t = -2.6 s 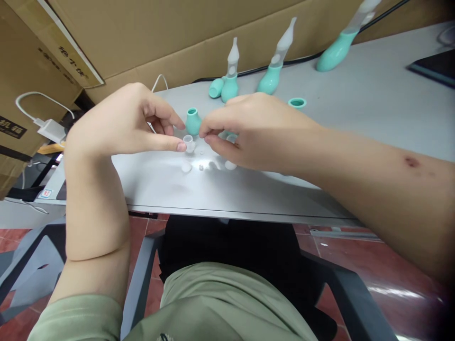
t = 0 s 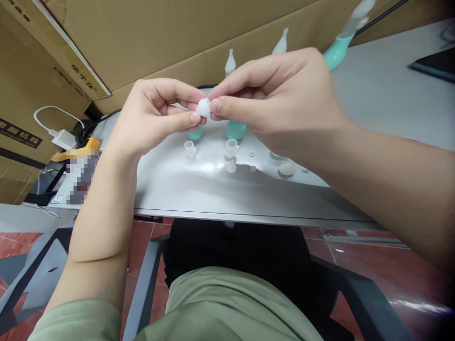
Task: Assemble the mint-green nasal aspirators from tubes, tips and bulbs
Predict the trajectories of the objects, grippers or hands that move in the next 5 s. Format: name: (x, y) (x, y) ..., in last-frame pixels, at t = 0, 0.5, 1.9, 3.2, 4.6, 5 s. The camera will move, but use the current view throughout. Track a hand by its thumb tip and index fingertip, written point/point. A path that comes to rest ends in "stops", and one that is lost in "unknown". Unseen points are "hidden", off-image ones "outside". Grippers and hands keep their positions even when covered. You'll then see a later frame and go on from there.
white nozzle tip: (203, 108) (205, 117) (203, 120) (204, 122) (186, 168) (186, 168)
left hand: (207, 128)/(205, 101) (208, 138)/(207, 111) (206, 141)/(200, 120) (204, 142)/(199, 119) (180, 164)/(186, 172) (179, 151)/(186, 152)
right hand: (194, 115)/(207, 104) (201, 113)/(211, 114) (198, 115)/(207, 112) (198, 120)/(202, 111) unknown

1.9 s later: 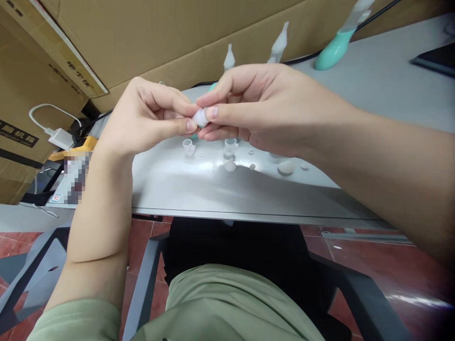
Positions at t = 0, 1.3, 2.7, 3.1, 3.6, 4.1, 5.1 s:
white nozzle tip: (200, 117) (202, 119) (184, 167) stops
clear plastic tube: (188, 148) (188, 148) (188, 148) (188, 148) (191, 142) (198, 132) (203, 130)
small clear ring: (201, 153) (201, 153) hidden (199, 154) (201, 152) (204, 128) hidden
left hand: (205, 139)/(198, 118) (202, 140)/(197, 117) (179, 162)/(185, 171) (177, 150)/(185, 150) (186, 145)/(188, 148) (206, 143)/(196, 139) (219, 139)/(200, 136)

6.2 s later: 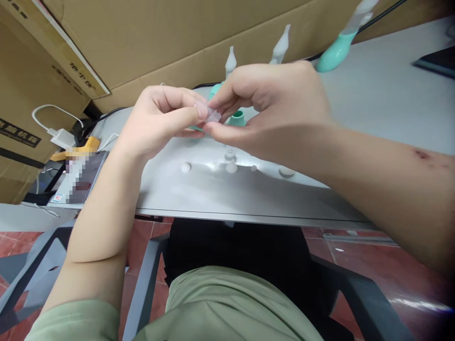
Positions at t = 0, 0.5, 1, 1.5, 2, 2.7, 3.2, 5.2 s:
white nozzle tip: (186, 168) (186, 168) (186, 168) (186, 168) (186, 168) (186, 168) (186, 168) (208, 122)
clear plastic tube: (210, 115) (208, 113) (209, 113) (212, 110) (220, 96) (220, 93) hidden hidden
left hand: (212, 112)/(206, 119) (205, 114)/(205, 118) (211, 109)/(196, 120) (229, 101)/(206, 121) (202, 128)/(196, 120) (238, 115)/(221, 135) (239, 118)/(210, 138) unknown
right hand: (205, 122)/(209, 120) (203, 121)/(208, 121) (205, 121)/(209, 121) (204, 119)/(193, 113) (215, 97)/(218, 91) (212, 96)/(216, 97) unknown

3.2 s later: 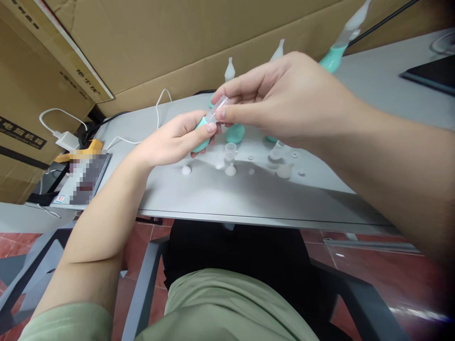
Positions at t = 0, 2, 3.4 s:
white nozzle tip: (186, 170) (207, 128) (218, 124)
mint-green bulb: (202, 136) hidden (196, 149)

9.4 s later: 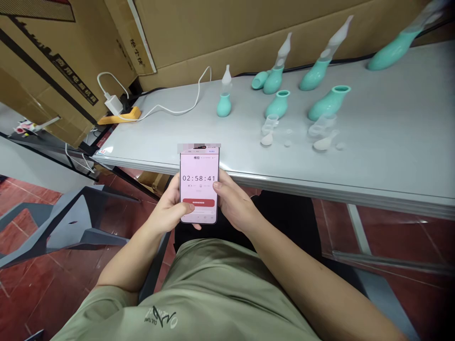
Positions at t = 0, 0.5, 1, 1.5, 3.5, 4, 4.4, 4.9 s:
smartphone with timer screen: (199, 184) (206, 189) (205, 187) (204, 186) (139, 136) (152, 128) (168, 117) (168, 117)
small white valve: (287, 144) (287, 144) (287, 144) (287, 144) (287, 144) (287, 144) (292, 133) (300, 116)
left hand: (200, 204)/(193, 170) (198, 214)/(198, 168) (200, 215)/(197, 172) (203, 225)/(201, 171) (138, 110)/(140, 142) unknown
right hand: (207, 178)/(193, 169) (190, 179)/(189, 157) (202, 191)/(214, 143) (203, 187)/(220, 138) (346, 172)/(333, 157) (302, 141)/(292, 150) (294, 141)/(304, 153) (305, 116)/(295, 124)

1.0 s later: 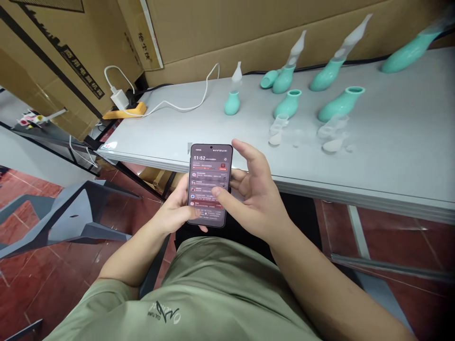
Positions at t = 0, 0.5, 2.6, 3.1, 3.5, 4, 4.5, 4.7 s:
smartphone with timer screen: (210, 185) (210, 184) (144, 131) (158, 123) (177, 112) stops
white nozzle tip: (275, 139) (275, 139) (275, 139) (275, 139) (275, 139) (280, 144) (294, 104) (307, 95)
small white valve: (296, 145) (296, 145) (296, 145) (296, 145) (302, 133) (312, 116) (330, 92) (336, 84)
left hand: (205, 212)/(202, 169) (208, 222)/(206, 168) (144, 104)/(145, 137) unknown
right hand: (209, 188)/(223, 140) (210, 184)/(229, 135) (360, 173)/(349, 157) (311, 141)/(301, 150) (302, 141)/(312, 153) (317, 115)/(305, 123) (333, 95)/(324, 103) (334, 89)/(328, 96)

